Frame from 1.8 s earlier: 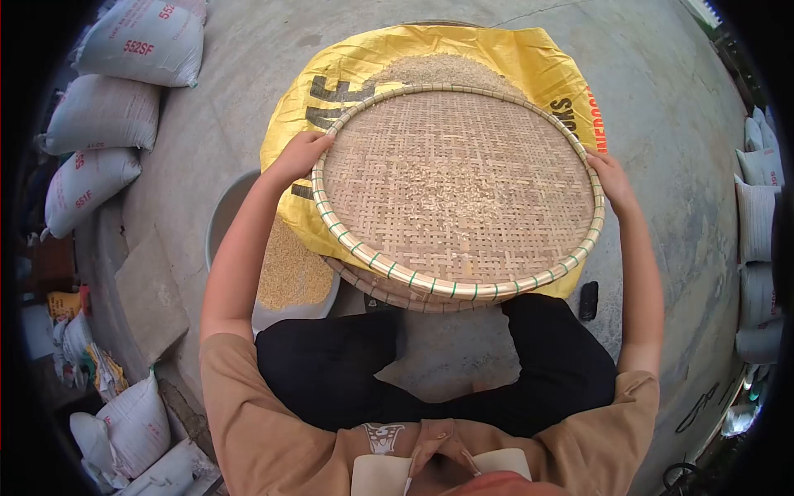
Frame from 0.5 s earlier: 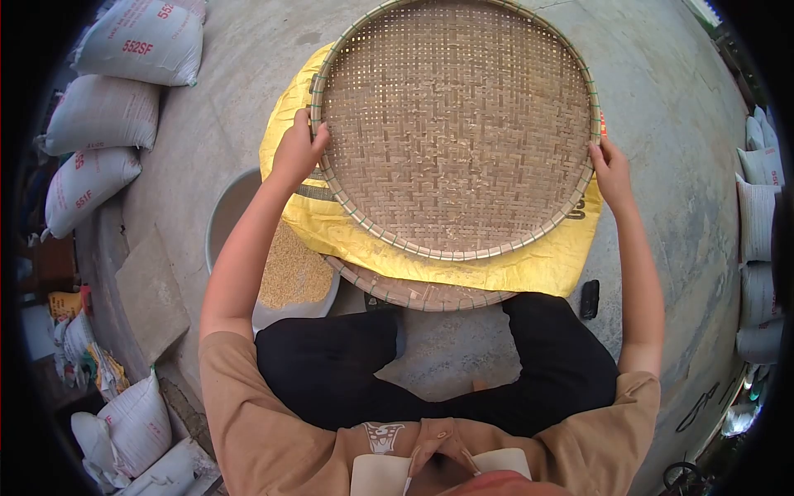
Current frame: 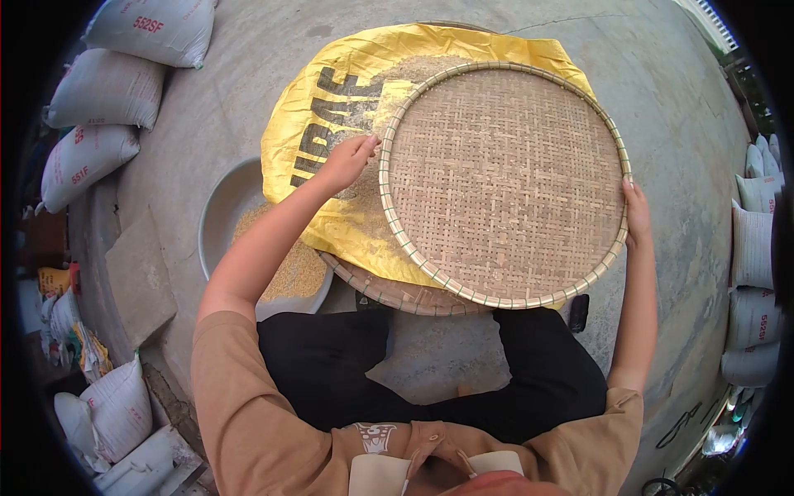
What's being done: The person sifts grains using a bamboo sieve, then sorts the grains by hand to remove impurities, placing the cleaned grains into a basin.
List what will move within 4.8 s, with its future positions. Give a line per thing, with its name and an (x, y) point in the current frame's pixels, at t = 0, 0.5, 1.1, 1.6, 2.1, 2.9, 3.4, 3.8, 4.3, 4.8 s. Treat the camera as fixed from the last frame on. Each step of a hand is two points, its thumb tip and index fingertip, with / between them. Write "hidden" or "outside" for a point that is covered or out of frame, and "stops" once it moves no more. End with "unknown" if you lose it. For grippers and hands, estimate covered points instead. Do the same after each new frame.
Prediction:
round woven bamboo sieve: (505, 182) (610, 208) (598, 195) (599, 198) (595, 200) (636, 175) (580, 149) (560, 166) (554, 162) (542, 155)
left hand: (375, 140)/(371, 145) (403, 179)/(380, 138) (474, 226)/(468, 156) (517, 197)/(488, 148) (439, 131)/(414, 101) (474, 136)/(447, 107) (499, 132)/(476, 104) (489, 131)/(480, 101) (447, 110)/(458, 120) (450, 99)/(443, 83)
right hand: (623, 178)/(613, 176) (699, 243)/(693, 238) (693, 231)/(693, 224) (693, 237)/(688, 226) (693, 236)/(686, 229) (724, 229)/(724, 225) (674, 189)/(669, 183) (650, 213)/(640, 206) (644, 215)/(632, 206) (637, 200)/(619, 191)

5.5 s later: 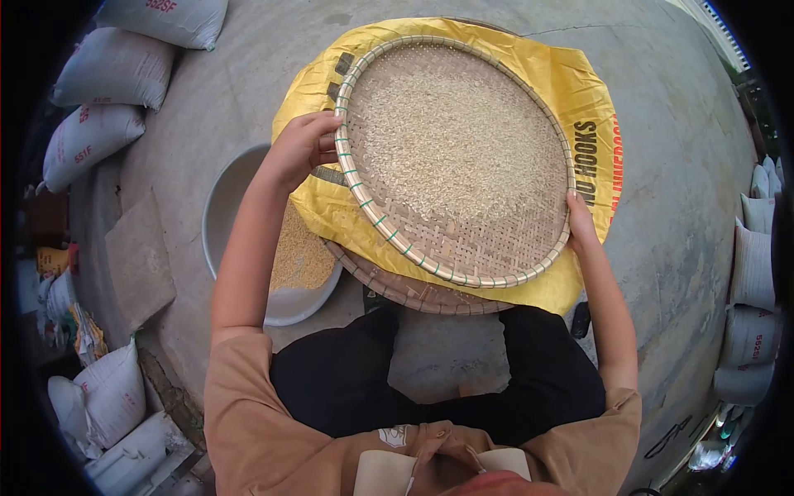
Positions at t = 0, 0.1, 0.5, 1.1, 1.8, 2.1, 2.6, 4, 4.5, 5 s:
round woven bamboo sieve: (455, 160) (456, 161) (455, 166) (457, 167) (457, 163) (457, 164) (462, 172) (462, 173) (461, 172) (460, 179)
left hand: (340, 113)/(350, 120) (349, 119)/(349, 129) (347, 116)/(355, 134) (356, 139)/(357, 146) (368, 171)/(364, 141) (366, 176)/(359, 138) (366, 137)/(360, 145) (361, 147)/(352, 154) (357, 152)/(348, 152) (367, 181)/(354, 176)
right hand: (568, 191)/(560, 189) (570, 190)/(561, 187) (568, 189)/(562, 187) (564, 186)/(559, 185) (562, 185)/(557, 184) (560, 184)/(555, 184) (572, 177)/(565, 186) (578, 183)/(578, 191) (570, 180)/(570, 190) (558, 197)/(564, 200)

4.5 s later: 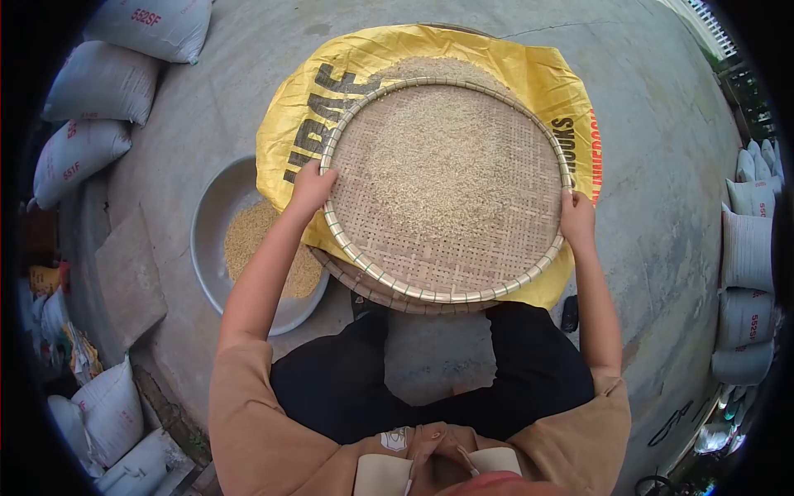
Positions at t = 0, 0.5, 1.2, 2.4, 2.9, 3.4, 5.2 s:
round woven bamboo sieve: (447, 188) (446, 195) (443, 197) (439, 201) (437, 202) (439, 202) hidden
left hand: (337, 174)/(328, 174) (349, 203)/(336, 198) (370, 163)/(369, 150) (340, 164)/(358, 167) (258, 215)/(241, 210) (394, 195)/(395, 186) (405, 213)/(403, 209)
right hand: (564, 189)/(565, 199) (552, 207)/(559, 210) (547, 209)/(554, 213) stops

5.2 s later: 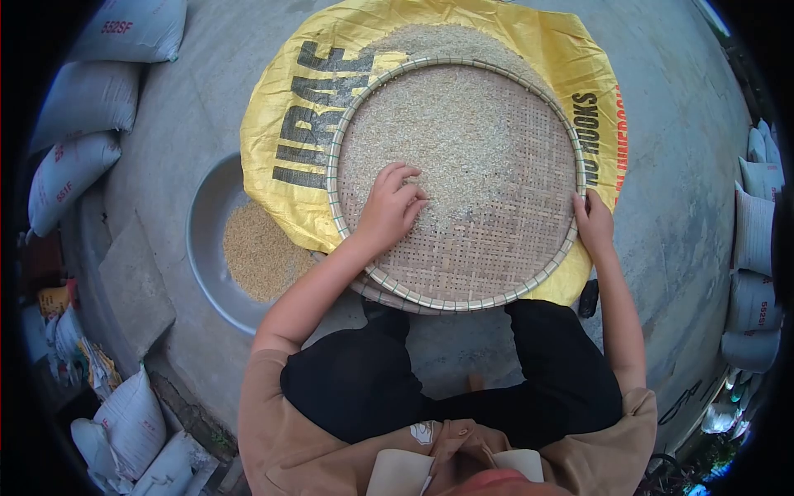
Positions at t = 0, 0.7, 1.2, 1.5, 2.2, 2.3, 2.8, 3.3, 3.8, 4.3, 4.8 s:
left hand: (420, 202)/(417, 197) (269, 219)/(254, 211) (348, 179)/(348, 162) (352, 154)/(351, 149) (350, 156)/(346, 152) (347, 155)/(344, 149) (352, 158)/(348, 154) (255, 199)/(245, 208) (355, 139)/(352, 136) (352, 143)/(349, 140) (262, 185)/(275, 183)

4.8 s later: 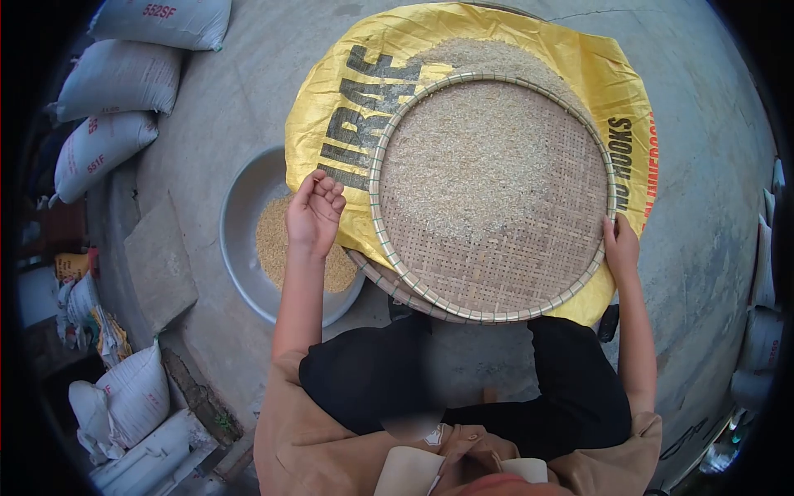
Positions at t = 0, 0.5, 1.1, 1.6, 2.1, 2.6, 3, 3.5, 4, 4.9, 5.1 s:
left hand: (307, 177)/(320, 177) (292, 192)/(259, 187) (422, 129)/(423, 123) (402, 125)/(397, 121) (416, 138)/(415, 133) (413, 130)/(410, 127) (414, 125)/(410, 121) (415, 127)/(414, 122) (419, 129)/(416, 125) (416, 124)/(414, 121) (414, 124)/(411, 122)

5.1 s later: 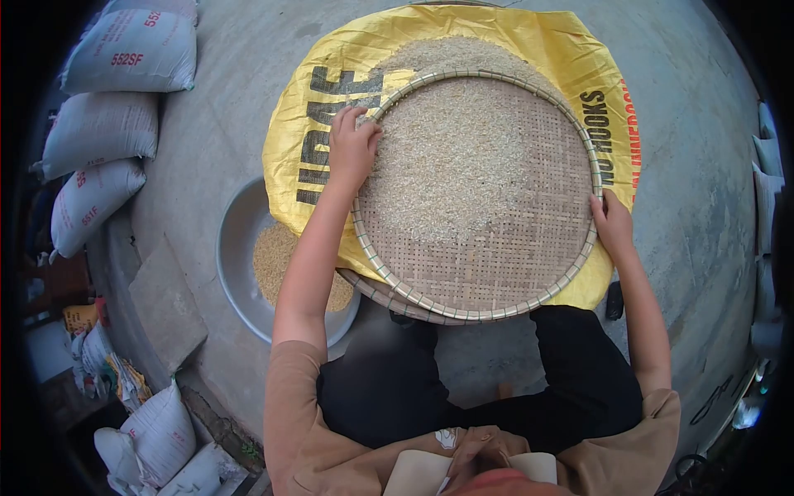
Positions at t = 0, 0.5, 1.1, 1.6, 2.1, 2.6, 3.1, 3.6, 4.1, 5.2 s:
left hand: (377, 133)/(374, 131) (378, 132)/(376, 129) (277, 244)/(269, 239) (363, 185)/(353, 157) (475, 220)/(476, 180) (434, 170)/(435, 156) (437, 215)/(435, 203) (421, 208)/(421, 202) (432, 225)/(430, 221) (432, 213)/(433, 218)

